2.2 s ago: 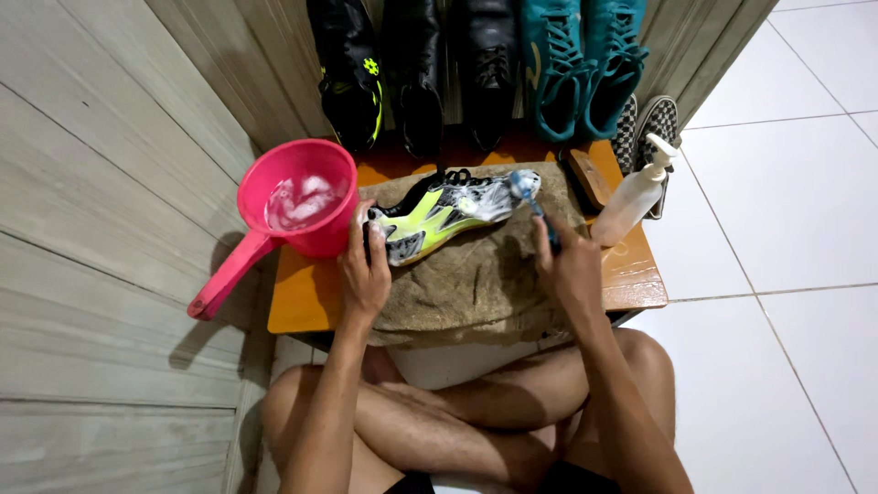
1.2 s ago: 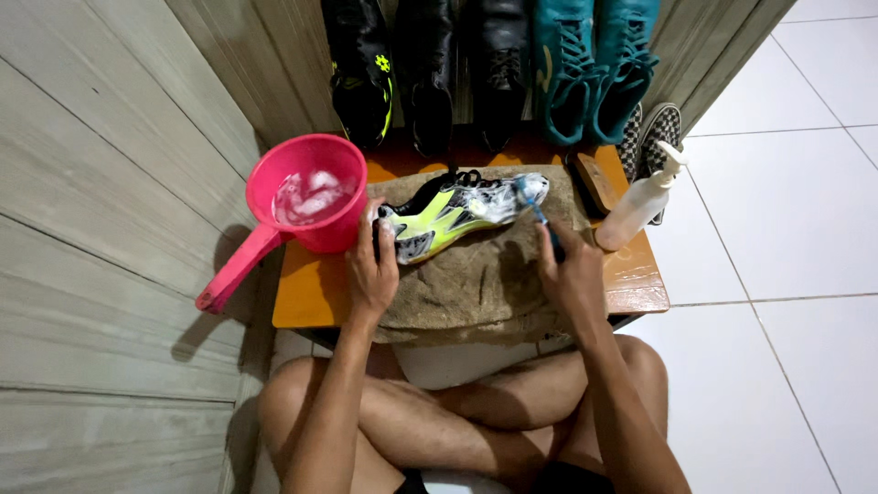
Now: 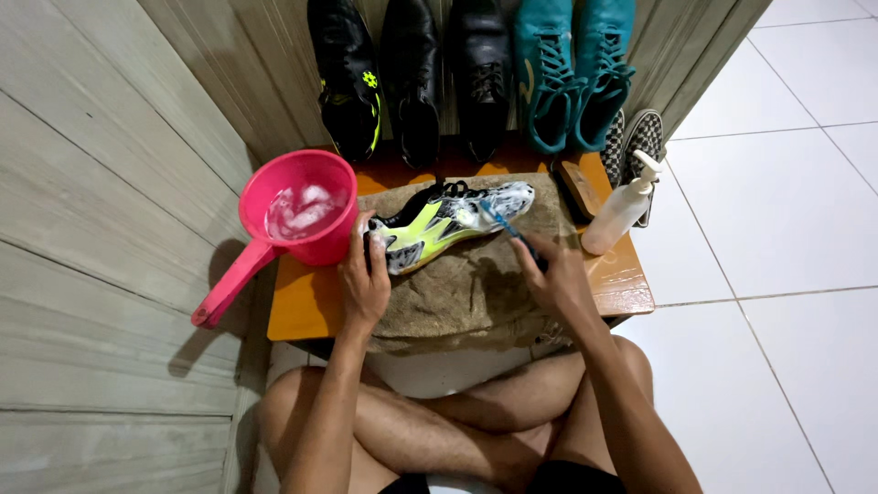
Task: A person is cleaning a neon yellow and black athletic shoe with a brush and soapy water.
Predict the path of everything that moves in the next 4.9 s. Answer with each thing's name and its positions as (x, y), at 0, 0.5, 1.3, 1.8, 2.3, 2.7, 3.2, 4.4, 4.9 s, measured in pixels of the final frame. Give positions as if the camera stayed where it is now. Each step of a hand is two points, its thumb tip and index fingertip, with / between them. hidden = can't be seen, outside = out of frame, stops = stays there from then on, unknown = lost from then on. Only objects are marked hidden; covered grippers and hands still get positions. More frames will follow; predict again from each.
blue toothbrush: (512, 231) (525, 230) (487, 239) (471, 230) (455, 240) (466, 230) (448, 248) (398, 245) (427, 270)
right hand: (510, 243)/(509, 240) (515, 237)/(515, 233) (483, 250)/(483, 247) (460, 253)/(458, 242) (444, 260)/(443, 251) (460, 248)/(457, 237) (444, 273)/(443, 261) (402, 258)/(404, 246) (438, 276)/(435, 267)

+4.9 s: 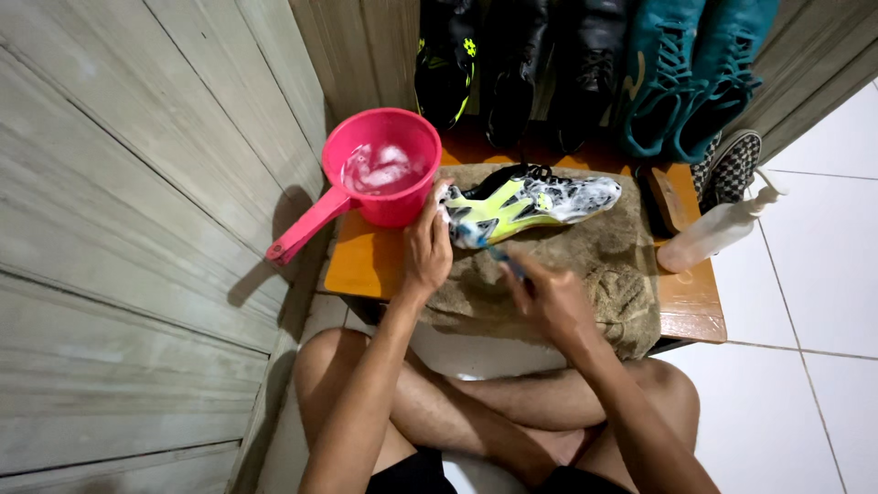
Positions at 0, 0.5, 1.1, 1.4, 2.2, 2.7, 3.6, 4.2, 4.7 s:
blue toothbrush: (497, 254) (548, 226) (554, 233) (576, 233) (607, 226) (599, 232) (598, 236) (627, 228) (617, 210)
left hand: (437, 210)/(452, 179) (440, 210)/(450, 183) (443, 208)/(450, 182) (443, 209)/(450, 184) (447, 211)/(451, 184) (447, 211)/(451, 185) (445, 211)/(450, 189) (449, 217)/(452, 192) (454, 226)/(457, 200)
right hand: (507, 262)/(505, 253) (542, 246)/(542, 235) (552, 250)/(553, 243) (565, 252)/(564, 246) (586, 242)/(585, 244) (595, 240)/(599, 238) (594, 250)/(594, 247) (612, 240)/(609, 238) (610, 225)/(605, 232)

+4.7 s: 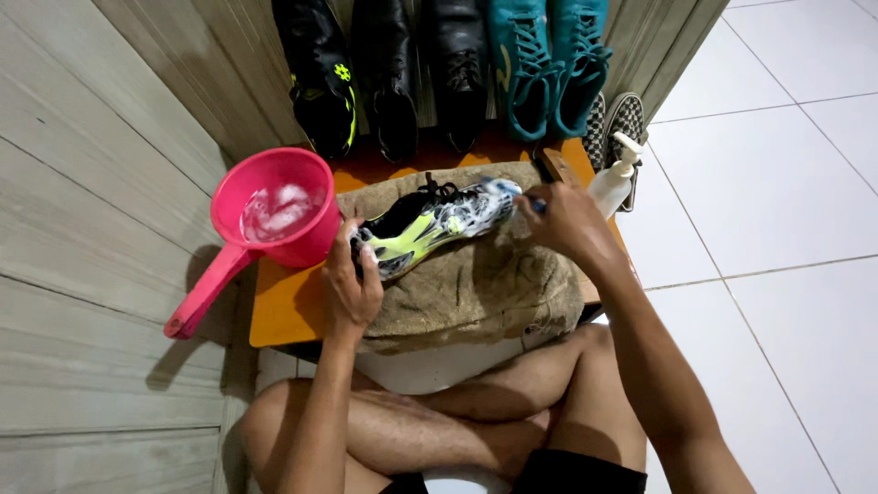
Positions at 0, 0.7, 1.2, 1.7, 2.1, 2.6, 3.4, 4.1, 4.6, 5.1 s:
blue toothbrush: (516, 193) (531, 214) (530, 210) (499, 211) (465, 227) (448, 226) (475, 226) (397, 260) (376, 248) (404, 280)
left hand: (364, 247)/(362, 221) (354, 234)/(352, 209) (353, 234)/(351, 208) (355, 235)/(351, 208) (355, 235)/(351, 208) (355, 233)/(353, 209) (355, 232)/(352, 208) (346, 234)/(352, 206) stops
right hand: (512, 209)/(513, 216) (528, 223)/(526, 220) (519, 230)/(518, 229) (487, 237)/(487, 231) (469, 244)/(474, 237) (450, 245)/(447, 231) (471, 249)/(471, 236) (412, 274)/(408, 262) (391, 263)/(391, 262) (420, 295)/(417, 278)

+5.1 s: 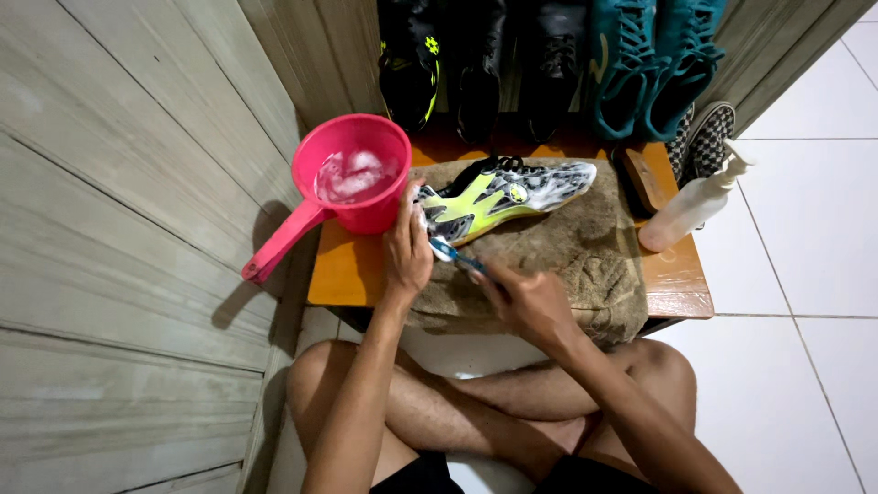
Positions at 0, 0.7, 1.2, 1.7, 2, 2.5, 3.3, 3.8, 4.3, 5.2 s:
blue toothbrush: (468, 265) (506, 237) (537, 209) (552, 226) (567, 227) (587, 225) (604, 211) (579, 229) (582, 226) (582, 222)
right hand: (481, 282)/(481, 265) (518, 247)/(513, 237) (527, 235)/(524, 226) (546, 240)/(545, 239) (562, 240)/(559, 239) (583, 231)/(583, 224) (588, 230)/(586, 237) (571, 243)/(569, 239) (582, 233)/(580, 231) (581, 233)/(575, 235)

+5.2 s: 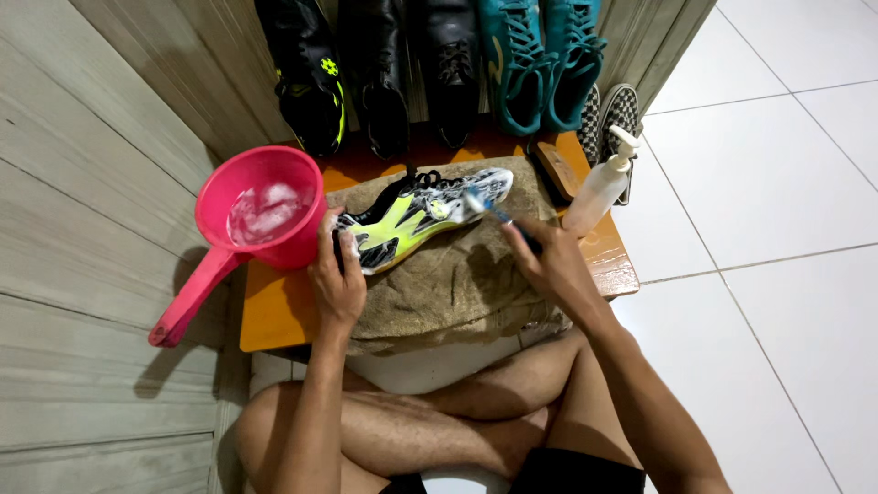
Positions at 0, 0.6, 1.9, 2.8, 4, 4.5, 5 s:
blue toothbrush: (502, 218) (524, 193) (488, 231) (470, 220) (493, 220) (520, 198) (521, 178)
right hand: (503, 229)/(500, 231) (508, 208)/(510, 214) (498, 239)/(499, 235) (462, 246)/(462, 239) (491, 232)/(493, 231) (508, 217)/(511, 217) (511, 202)/(511, 201)

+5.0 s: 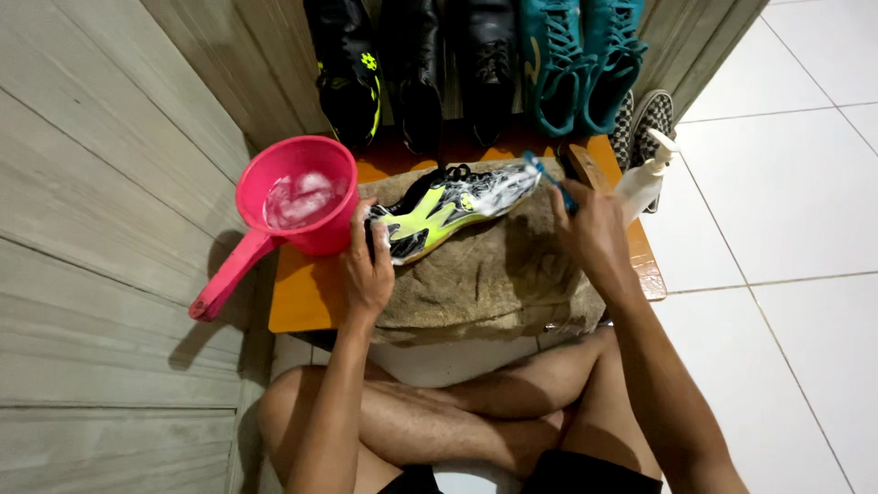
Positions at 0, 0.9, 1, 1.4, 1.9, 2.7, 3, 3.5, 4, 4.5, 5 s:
blue toothbrush: (551, 180) (551, 206) (534, 218) (535, 220) (479, 238) (456, 227) (475, 213) (498, 222) (491, 225) (529, 208) (547, 202)
right hand: (539, 203)/(539, 202) (535, 231)/(535, 228) (538, 228)/(536, 228) (528, 238)/(528, 239) (482, 251)/(483, 246) (453, 247)/(456, 237) (470, 239)/(469, 232) (496, 238)/(496, 232) (496, 240)/(501, 231) (526, 229)/(523, 227) (532, 226)/(534, 221)

